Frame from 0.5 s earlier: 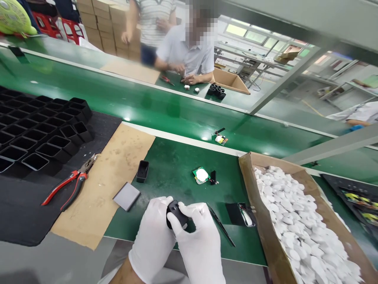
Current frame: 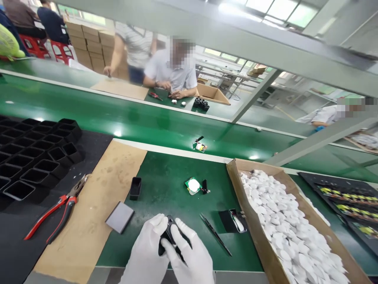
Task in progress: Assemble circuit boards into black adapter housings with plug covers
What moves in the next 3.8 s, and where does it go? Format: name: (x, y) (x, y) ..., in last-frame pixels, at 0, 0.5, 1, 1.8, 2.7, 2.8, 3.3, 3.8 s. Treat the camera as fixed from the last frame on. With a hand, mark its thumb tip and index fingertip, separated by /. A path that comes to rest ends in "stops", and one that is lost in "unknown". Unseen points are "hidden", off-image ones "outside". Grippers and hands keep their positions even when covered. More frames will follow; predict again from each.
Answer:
black adapter housing with plug cover: (168, 234) (186, 229) (204, 224) (207, 241) (171, 244) (168, 246) (176, 257) (174, 263)
circuit board with yellow transformer and wired black cover: (200, 146) (203, 145) (185, 144) (169, 167) stops
left hand: (156, 239)/(166, 222) (207, 152)/(199, 147) (185, 146)/(179, 143) (170, 166)/(164, 164) (162, 243)/(158, 226) (160, 245)/(157, 229) (169, 253)/(173, 232) (181, 276)/(182, 249)

